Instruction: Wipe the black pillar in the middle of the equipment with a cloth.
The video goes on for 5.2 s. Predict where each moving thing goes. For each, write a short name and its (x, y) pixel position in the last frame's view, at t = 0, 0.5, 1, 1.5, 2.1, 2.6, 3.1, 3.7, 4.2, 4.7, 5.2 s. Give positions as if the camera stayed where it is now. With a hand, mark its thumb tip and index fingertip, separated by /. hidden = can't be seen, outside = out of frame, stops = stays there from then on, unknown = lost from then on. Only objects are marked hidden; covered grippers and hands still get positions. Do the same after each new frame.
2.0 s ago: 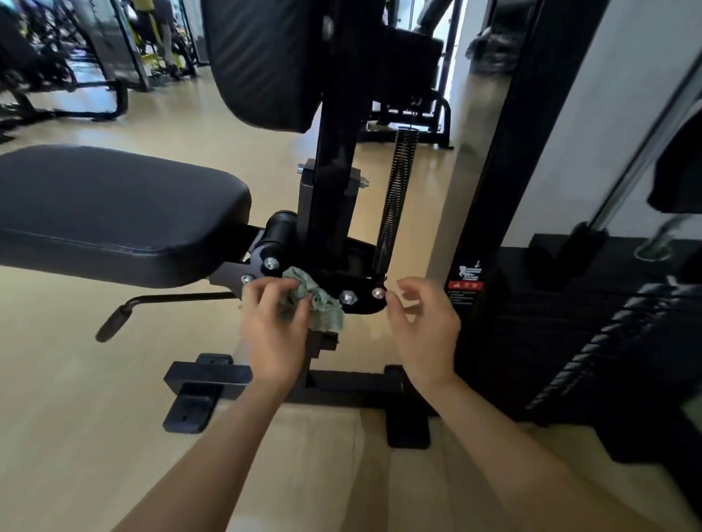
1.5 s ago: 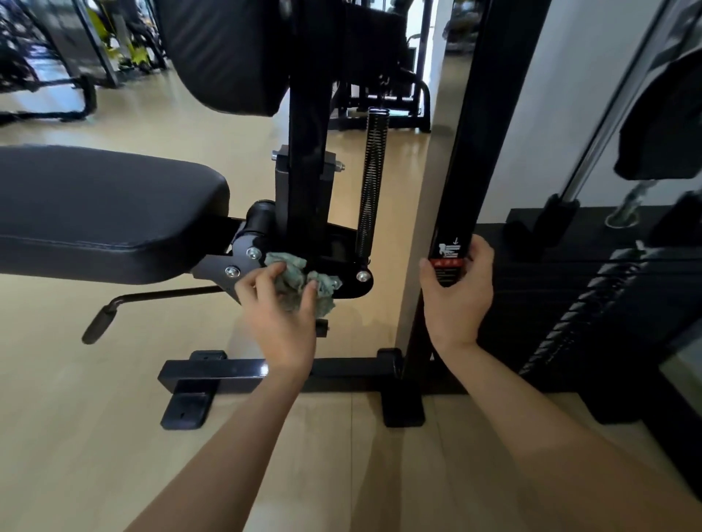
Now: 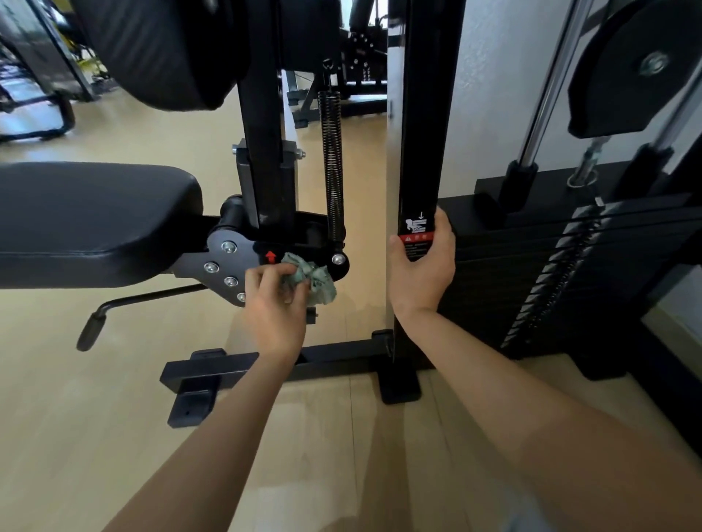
green cleaning cloth: (308, 279) (259, 269) (254, 281) (238, 281) (284, 270) (258, 188) (268, 217) (262, 135) (281, 241) (290, 313) (284, 328)
left hand: (302, 285)/(293, 273) (248, 264)/(228, 261) (235, 281)/(220, 279) (222, 275)/(212, 270) (281, 262)/(276, 261) (235, 195)/(218, 172) (251, 208)/(246, 200) (258, 187)/(239, 130) (269, 244)/(267, 244) (279, 316)/(278, 318) (273, 317)/(261, 320)
right hand: (394, 237)/(434, 207) (395, 238)/(434, 209) (395, 238)/(432, 210) (395, 238)/(433, 209) (314, 267)/(327, 232) (287, 188)/(290, 169) (281, 223)/(287, 209) (278, 164)/(274, 102) (302, 219)/(299, 216) (292, 332)/(300, 305) (296, 320)/(302, 318)

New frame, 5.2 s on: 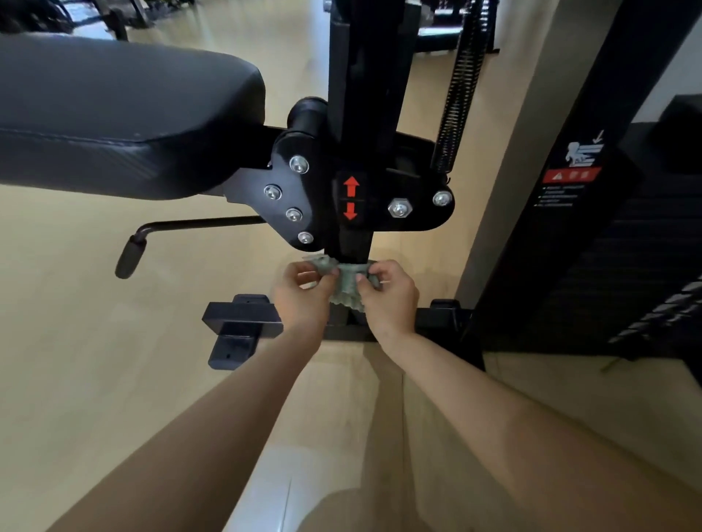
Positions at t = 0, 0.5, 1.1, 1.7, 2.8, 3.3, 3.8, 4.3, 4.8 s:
green cleaning cloth: (346, 282) (341, 317) (302, 315) (295, 303) (329, 339) (390, 295) (427, 314) (384, 319) (402, 320)
left hand: (334, 268)/(319, 269) (334, 314)/(332, 310) (297, 313)/(294, 312) (302, 327)/(308, 304) (328, 351)/(329, 345) (398, 313)/(396, 305) (429, 342)/(441, 319) (394, 333)/(395, 327) (418, 339)/(418, 329)
right hand: (361, 275)/(368, 273) (342, 336)/(338, 318) (348, 303)/(371, 295) (336, 281)/(363, 261) (381, 298)/(384, 261) (512, 259)/(561, 216) (515, 256)/(537, 233) (517, 254)/(544, 224) (516, 255)/(546, 224)

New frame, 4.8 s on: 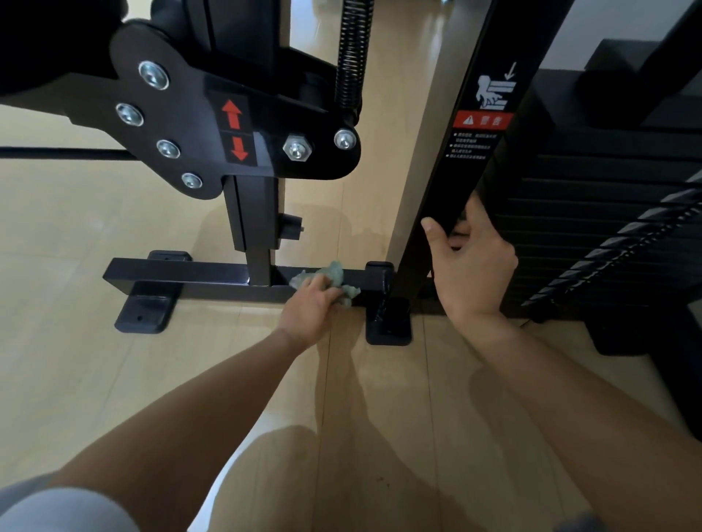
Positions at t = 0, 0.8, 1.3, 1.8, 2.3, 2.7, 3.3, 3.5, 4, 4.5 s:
green cleaning cloth: (328, 282) (321, 298) (329, 302) (247, 296) (244, 292) (192, 286) (191, 289) (165, 287) (143, 290) (257, 297)
left hand: (342, 301)/(344, 291) (284, 295)/(317, 294) (286, 292)/(324, 296) (212, 290)/(247, 291) (210, 285)/(246, 285) (160, 282)/(193, 278) (158, 287)/(193, 283) (131, 285)/(163, 280) (110, 284)/(142, 278) (234, 289)/(263, 290)
right hand: (431, 214)/(465, 182) (432, 213)/(472, 181) (431, 215)/(471, 182) (429, 218)/(477, 194) (327, 247)/(378, 229) (241, 223)/(274, 194) (246, 223)/(276, 205) (249, 225)/(274, 208) (255, 226)/(270, 218) (264, 228)/(275, 216)

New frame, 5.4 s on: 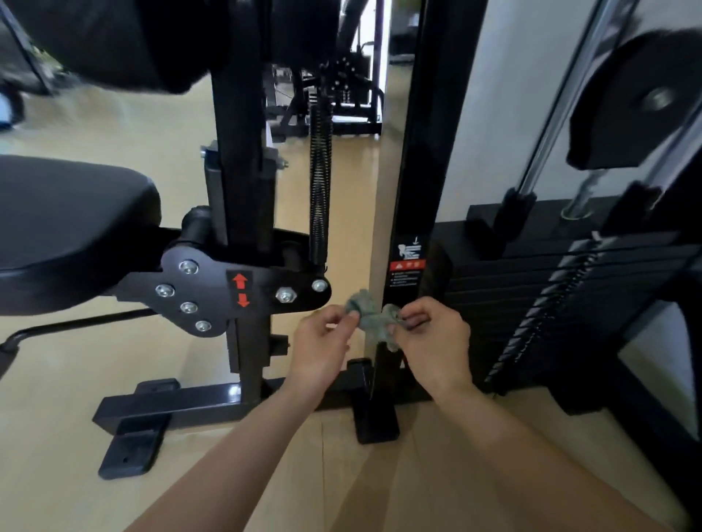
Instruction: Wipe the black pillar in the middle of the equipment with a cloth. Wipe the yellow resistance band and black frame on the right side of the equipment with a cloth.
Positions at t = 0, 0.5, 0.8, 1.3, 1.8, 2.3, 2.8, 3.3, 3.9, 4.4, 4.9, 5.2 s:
green cleaning cloth: (375, 320) (394, 317) (399, 308) (408, 244) (434, 121) outside outside hidden hidden hidden hidden hidden
left hand: (352, 311)/(361, 323) (359, 305)/(359, 305) (375, 297)/(378, 277) (397, 248)/(381, 213) (417, 93)/(405, 68) outside outside unknown
right hand: (388, 328)/(396, 319) (428, 298)/(436, 295) (426, 289)/(429, 283) (426, 249)/(445, 216) (453, 117)/(473, 76) outside unknown

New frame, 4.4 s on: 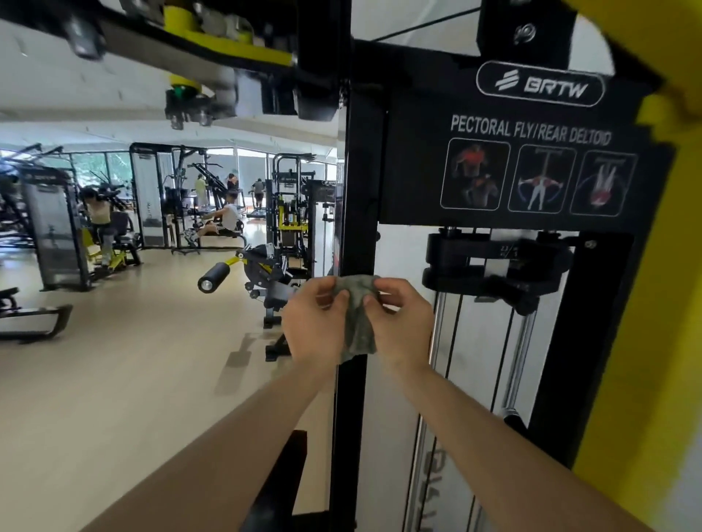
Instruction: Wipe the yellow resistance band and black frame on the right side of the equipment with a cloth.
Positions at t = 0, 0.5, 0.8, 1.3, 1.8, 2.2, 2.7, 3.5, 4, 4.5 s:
green cleaning cloth: (356, 315) (360, 225) (373, 153) outside outside outside outside outside outside outside
left hand: (340, 291)/(337, 280) (347, 192)/(345, 185) (349, 118)/(354, 111) outside outside outside outside outside outside outside
right hand: (370, 295)/(374, 281) (375, 201)/(377, 188) (398, 141)/(393, 123) outside outside outside outside outside outside outside

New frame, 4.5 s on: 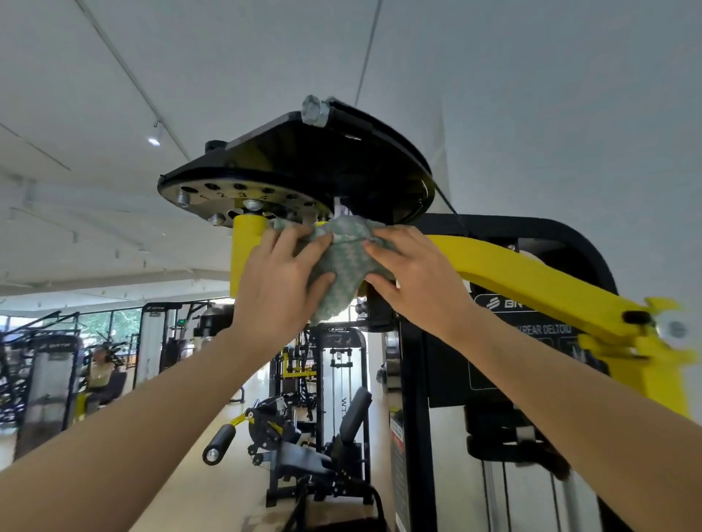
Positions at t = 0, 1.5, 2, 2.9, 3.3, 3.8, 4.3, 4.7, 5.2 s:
green cleaning cloth: (344, 258) (573, 296) (580, 299) (595, 280) (592, 266) (583, 274) (506, 248) (471, 236) (591, 277)
left hand: (325, 274)/(318, 236) (572, 287)/(555, 258) (587, 295)/(562, 272) (581, 269)/(578, 270) (528, 248)/(562, 260) (527, 265)/(536, 246) (447, 267)/(424, 232) (448, 263)/(411, 237) (446, 262)/(413, 229)
right hand: (372, 278)/(377, 243) (607, 310)/(597, 297) (612, 303)/(586, 288) (630, 276)/(623, 275) (631, 268)/(614, 259) (588, 281)/(551, 254) (512, 250)/(466, 228) (487, 245)/(442, 229) (590, 287)/(555, 270)

